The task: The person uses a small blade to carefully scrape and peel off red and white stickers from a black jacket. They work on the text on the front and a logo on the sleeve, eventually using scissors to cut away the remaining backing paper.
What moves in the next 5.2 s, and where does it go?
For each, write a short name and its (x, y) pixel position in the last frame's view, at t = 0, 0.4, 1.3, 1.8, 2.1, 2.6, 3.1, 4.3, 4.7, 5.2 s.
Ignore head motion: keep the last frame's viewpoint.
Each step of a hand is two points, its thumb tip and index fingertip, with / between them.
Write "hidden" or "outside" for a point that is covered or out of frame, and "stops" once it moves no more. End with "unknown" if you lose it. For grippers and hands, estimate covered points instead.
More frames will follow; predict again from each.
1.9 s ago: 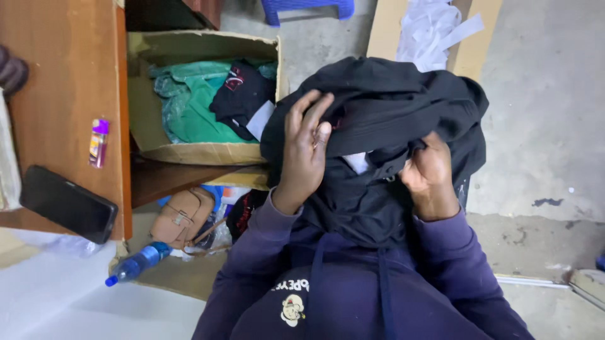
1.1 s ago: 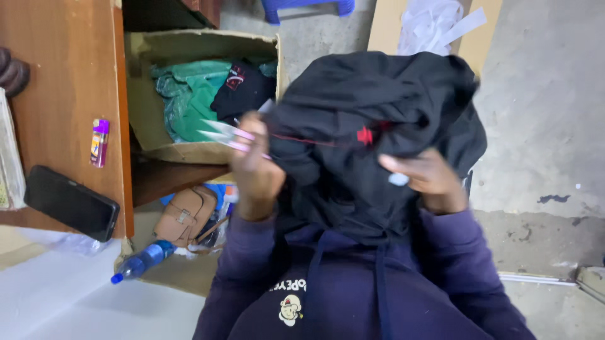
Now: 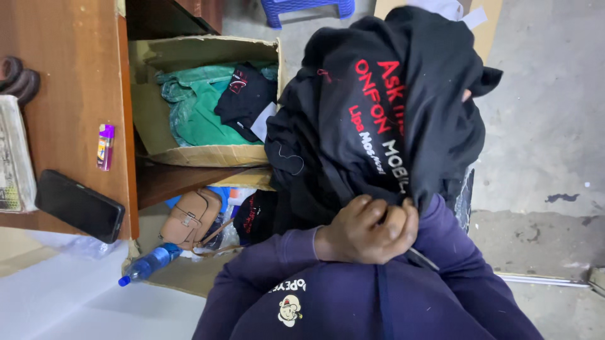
black jacket with red and white lettering: (378, 123) (373, 134) (378, 140) stops
small pink thread snips: (420, 257) (399, 249) (337, 178) (378, 198) (379, 197) (374, 198) (370, 198) (371, 197) (374, 194) (374, 200)
left hand: (407, 219)/(413, 209) (388, 242)/(392, 239) (341, 195)/(336, 163) (382, 213)/(383, 193) (377, 211)/(382, 196) (369, 212)/(375, 192) (371, 212)/(375, 191) (367, 209)/(374, 196) (370, 206)/(377, 193) (367, 211)/(376, 196)
right hand: (440, 146)/(409, 118) (423, 175)/(416, 151) (406, 167)/(408, 145) (392, 182)/(392, 156) (391, 180)/(390, 157) (393, 180)/(392, 155) (394, 180)/(394, 156) (392, 182)/(391, 160) (394, 183)/(392, 161) (409, 171)/(402, 153)

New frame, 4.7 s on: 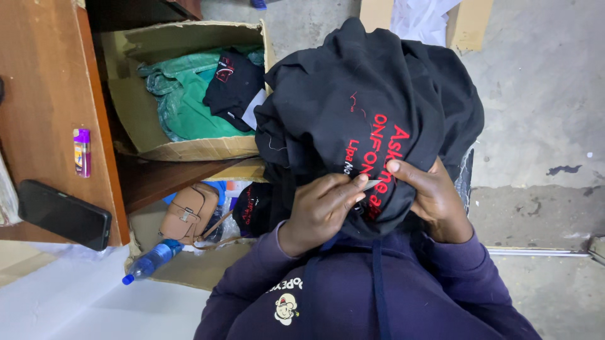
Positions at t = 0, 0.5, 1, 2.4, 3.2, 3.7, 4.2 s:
right hand: (389, 171)/(386, 148) (404, 158)/(396, 139) (406, 157)/(393, 141) (398, 166)/(390, 146) (390, 175)/(388, 153) (410, 183)/(405, 156) (401, 183)/(398, 158)

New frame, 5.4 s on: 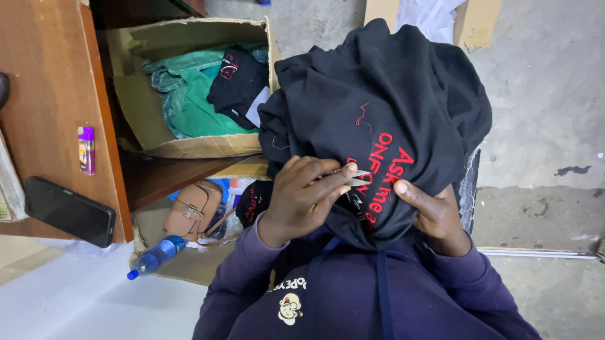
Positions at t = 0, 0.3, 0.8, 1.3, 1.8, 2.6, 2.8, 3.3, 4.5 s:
small pink thread snips: (355, 178) (354, 178) (353, 179) (354, 178) (354, 180) (356, 176) (357, 175) (378, 184) (368, 175)
left hand: (347, 190)/(356, 173) (347, 190)/(357, 173) (347, 191)/(356, 176) (346, 191)/(356, 176) (347, 192)/(357, 176) (348, 189)/(356, 176) (349, 187)/(357, 177) (370, 196)/(377, 177) (363, 190)/(377, 173)

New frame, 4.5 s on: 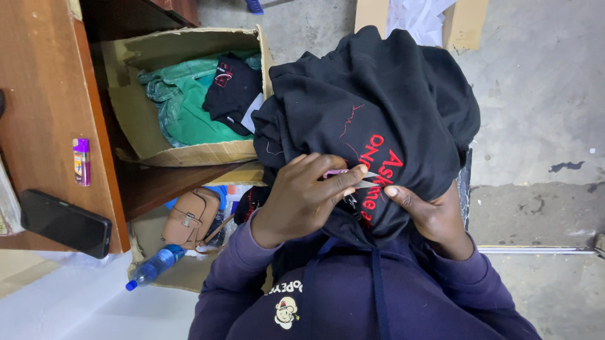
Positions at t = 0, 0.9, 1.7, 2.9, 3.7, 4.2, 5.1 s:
small pink thread snips: (359, 178) (360, 177) (390, 214) (365, 173) (362, 172) (362, 171) (367, 173)
left hand: (355, 193)/(368, 176) (349, 188)/(364, 181) (385, 225)/(394, 205) (361, 184)/(362, 168) (357, 183)/(360, 168) (358, 181)/(363, 169) (363, 186)/(371, 169)
right hand: (398, 185)/(395, 171) (390, 191)/(387, 175) (414, 197)/(413, 165) (414, 188)/(408, 159) (416, 186)/(405, 158) (417, 186)/(408, 157) (416, 170)/(409, 152)

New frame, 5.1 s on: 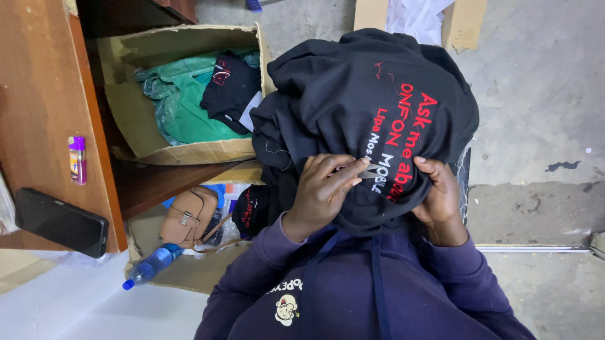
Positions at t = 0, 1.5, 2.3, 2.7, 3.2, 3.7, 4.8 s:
small pink thread snips: (366, 170) (362, 169) (363, 174) (361, 173) (363, 173) (354, 167) (355, 164)
left hand: (361, 184)/(369, 166) (359, 181)/(368, 170) (361, 185)/(368, 171) (356, 185)/(363, 171) (360, 184)/(368, 171) (349, 176)/(354, 161) (349, 176)/(357, 159)
right hand: (415, 167)/(407, 149) (418, 170)/(400, 161) (417, 172)/(400, 159) (417, 172)/(402, 160) (416, 172)/(397, 160) (421, 171)/(400, 161) (428, 169)/(407, 151)

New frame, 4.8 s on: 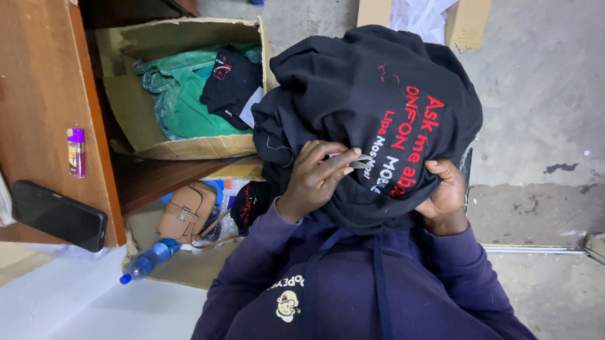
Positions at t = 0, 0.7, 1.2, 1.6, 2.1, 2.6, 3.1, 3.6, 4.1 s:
small pink thread snips: (358, 161) (356, 159) (346, 173) (382, 239) (368, 215) (355, 190) (342, 167) (352, 181) (349, 179)
left hand: (352, 173)/(360, 156) (350, 169)/(357, 160) (358, 196)/(359, 159) (387, 238)/(411, 225) (378, 243)/(395, 251) (337, 180)/(350, 164) (351, 190)/(338, 151) (352, 197)/(349, 180) (351, 194)/(343, 179)
right hand: (430, 169)/(409, 150) (425, 172)/(405, 153) (435, 153)/(417, 136) (404, 77)/(384, 74) (409, 164)/(404, 151) (382, 176)/(382, 156) (390, 172)/(389, 145) (385, 181)/(383, 159) (383, 181)/(381, 157)

